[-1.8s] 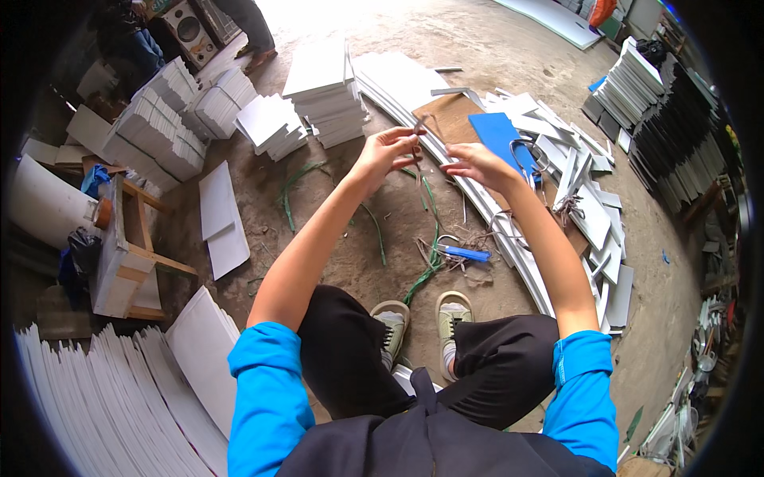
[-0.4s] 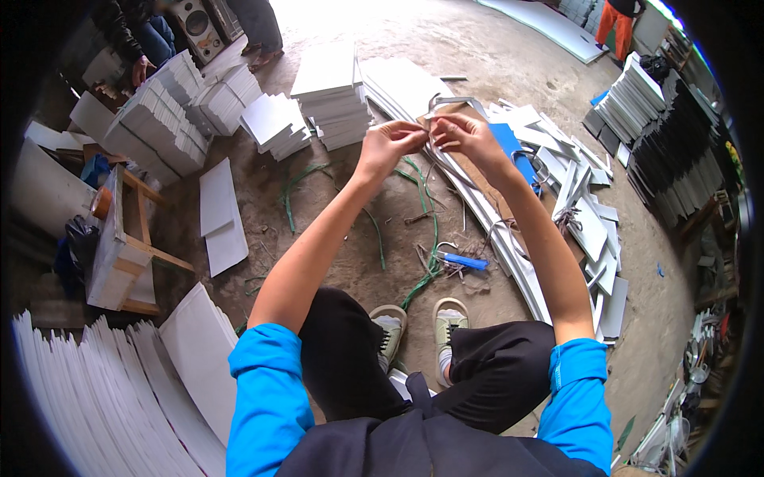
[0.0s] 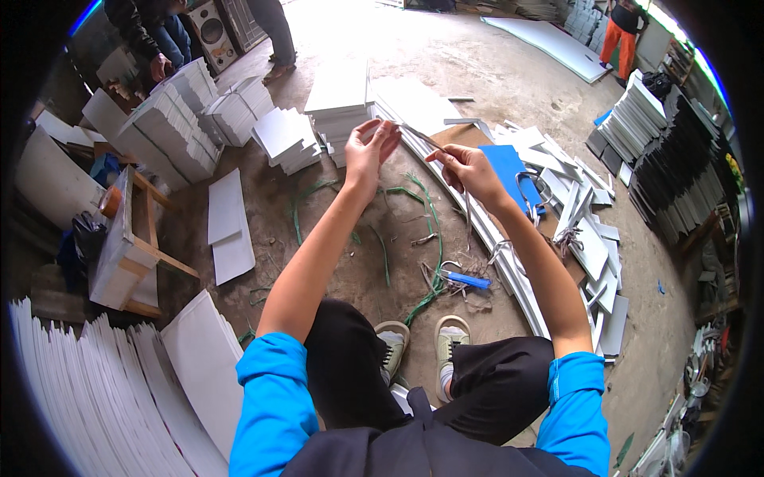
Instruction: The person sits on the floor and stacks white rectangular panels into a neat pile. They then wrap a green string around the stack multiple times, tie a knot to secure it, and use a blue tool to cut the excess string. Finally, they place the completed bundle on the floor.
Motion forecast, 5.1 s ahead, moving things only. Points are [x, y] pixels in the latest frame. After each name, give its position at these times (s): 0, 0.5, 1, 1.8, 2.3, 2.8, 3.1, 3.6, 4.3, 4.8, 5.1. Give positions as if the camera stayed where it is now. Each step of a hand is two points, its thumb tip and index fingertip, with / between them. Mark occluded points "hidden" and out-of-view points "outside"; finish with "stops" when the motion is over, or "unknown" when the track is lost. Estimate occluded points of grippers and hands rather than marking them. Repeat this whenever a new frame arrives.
gray-brown string: [430, 143] [425, 153] [433, 164] [433, 183] [434, 180] [433, 179] [436, 176] [454, 180] [428, 180] [428, 178] [437, 181]
left hand: [386, 122]/[384, 123] [417, 144]/[404, 136] [429, 158]/[414, 148] [433, 178]/[429, 179] [428, 175]/[430, 174] [432, 175]/[427, 176] [432, 172]/[432, 169] [442, 182]/[452, 185] [421, 158]/[429, 153] [423, 162]/[428, 156] [433, 171]/[436, 168]
right hand: [439, 156]/[430, 161] [437, 164]/[429, 167] [436, 170]/[436, 165] [436, 184]/[439, 168] [442, 178]/[446, 163] [436, 182]/[440, 166] [440, 175]/[446, 160] [455, 155]/[462, 142] [443, 180]/[449, 161] [428, 186]/[438, 161] [435, 181]/[446, 159]

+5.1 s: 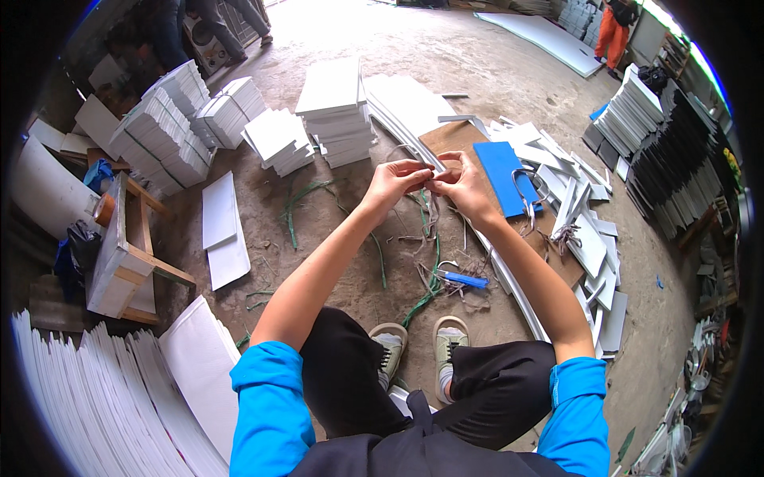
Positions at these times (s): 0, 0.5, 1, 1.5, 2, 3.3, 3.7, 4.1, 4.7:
gray-brown string: [431, 181] [429, 179] [430, 180] [432, 185] [433, 184] [416, 242] [413, 236] [410, 240] [410, 231]
left hand: [427, 172]/[429, 168] [428, 173]/[426, 166] [429, 175]/[426, 168] [430, 179]/[427, 178] [429, 178]/[426, 175] [335, 255]/[329, 247] [411, 263]/[405, 259] [382, 247]/[382, 257] [309, 248]/[301, 249]
right hand: [428, 182]/[439, 159] [433, 179]/[443, 158] [431, 183]/[442, 161] [438, 177]/[452, 159] [437, 179]/[450, 158] [525, 254]/[529, 246] [444, 259]/[438, 240] [434, 240]/[432, 232] [527, 239]/[529, 231]

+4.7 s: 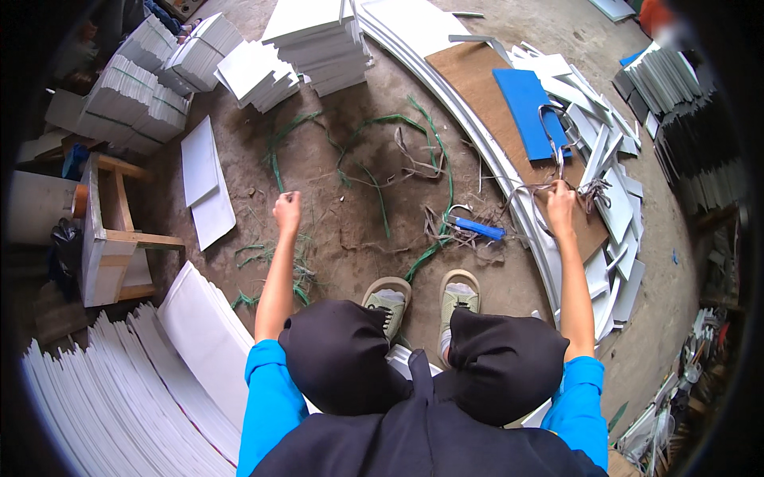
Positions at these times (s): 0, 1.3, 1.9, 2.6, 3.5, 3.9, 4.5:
gray-brown string: [415, 171] [444, 128] [501, 136] [524, 167] [413, 152] [402, 83] [409, 136]
left hand: [298, 194]/[290, 194] [349, 122]/[336, 142] [354, 132]/[328, 77] [484, 144]/[482, 119] [393, 144]/[391, 139] [242, 99]/[245, 108] [229, 152]/[223, 159]
right hand: [551, 191]/[556, 182] [520, 126]/[524, 116] [627, 107]/[627, 85] [639, 92]/[631, 76] [453, 169]/[433, 154] [565, 109]/[555, 120] [586, 148]/[579, 155]

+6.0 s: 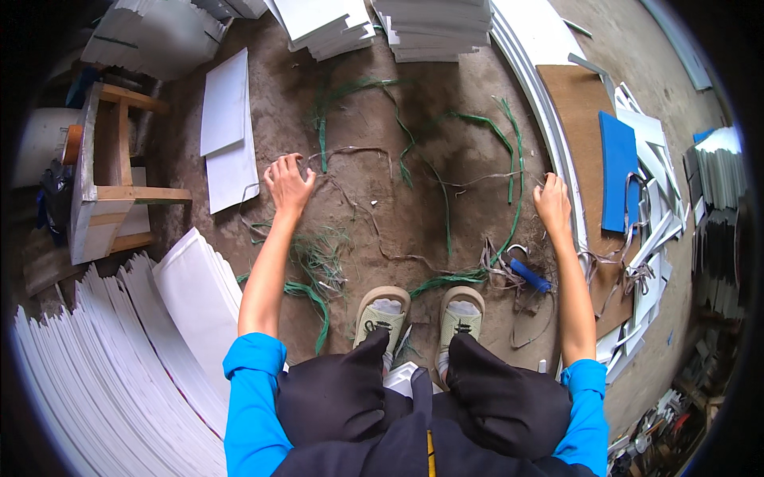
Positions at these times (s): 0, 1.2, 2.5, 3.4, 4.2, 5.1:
gray-brown string: [418, 174] [350, 147] stops
batch of white rectangular panels: hidden outside outside outside [470, 130] [437, 183]
left hand: [308, 167]/[297, 155] outside outside [435, 39]/outside [449, 154]/[420, 90] [429, 162]/[396, 140]
right hand: [539, 185]/[550, 175] outside outside [522, 16]/[518, 8] [479, 157]/[488, 128] [453, 162]/[475, 139]

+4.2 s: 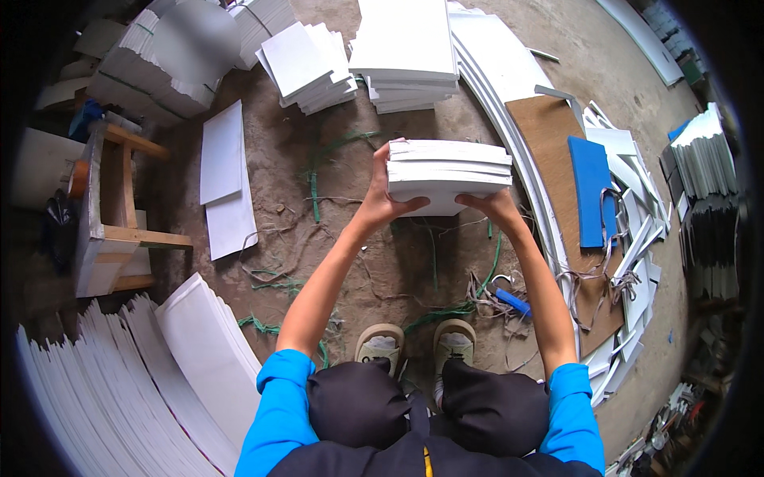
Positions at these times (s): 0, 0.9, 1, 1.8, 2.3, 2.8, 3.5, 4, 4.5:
batch of white rectangular panels: [446, 176] [422, 226] [421, 228] [420, 235] [420, 235] [420, 235] [420, 235] [420, 235] hidden
batch of white rectangular panels: [403, 36] [403, 36] [403, 36] [398, 27] [413, 27] [443, 13] [451, 125] [445, 192] [425, 236]
left hand: [428, 201]/[399, 145] [413, 208]/[382, 189] [412, 209]/[379, 188] [365, 34]/[353, 39] [376, 31]/[377, 36] [421, 34]/[399, 21] [412, 191]/[370, 134] [416, 225]/[396, 184] [410, 241]/[378, 218]
right hand: [456, 200]/[463, 172] [435, 206]/[454, 182] [433, 208]/[459, 183] [446, 37]/[467, 36] [446, 43]/[463, 34] [483, 59]/[489, 46] [455, 187]/[466, 157] [448, 228]/[459, 194] [440, 234]/[461, 214]

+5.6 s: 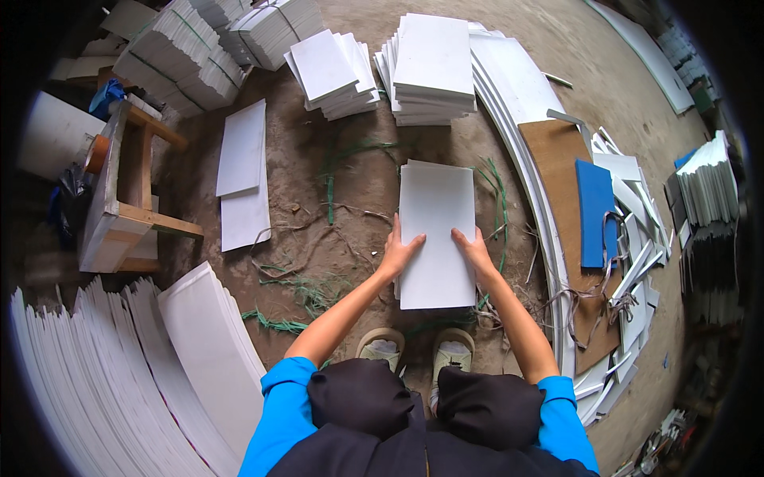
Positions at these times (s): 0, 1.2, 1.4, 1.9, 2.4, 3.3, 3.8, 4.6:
batch of white rectangular panels: [437, 243] [453, 224] [454, 224] [437, 227] [404, 251] stops
batch of white rectangular panels: [437, 235] [484, 235] [485, 236] [470, 236] [441, 245] stops
batch of white rectangular panels: [433, 54] [433, 54] [433, 54] [433, 54] [433, 54] [439, 53] [438, 57] [468, 156]
left hand: [422, 235]/[394, 214] [460, 235]/[435, 216] [456, 233]/[436, 215] [446, 229]/[420, 217] [380, 138]/[377, 131] [405, 72]/[402, 71] [415, 83]/[400, 76] [416, 205]/[421, 175]
right hand: [453, 232]/[470, 224] [472, 231]/[499, 205] [469, 233]/[500, 204] [456, 232]/[485, 205] [470, 130]/[484, 117] [472, 76]/[481, 78] [471, 82]/[483, 76] [476, 197]/[492, 162]

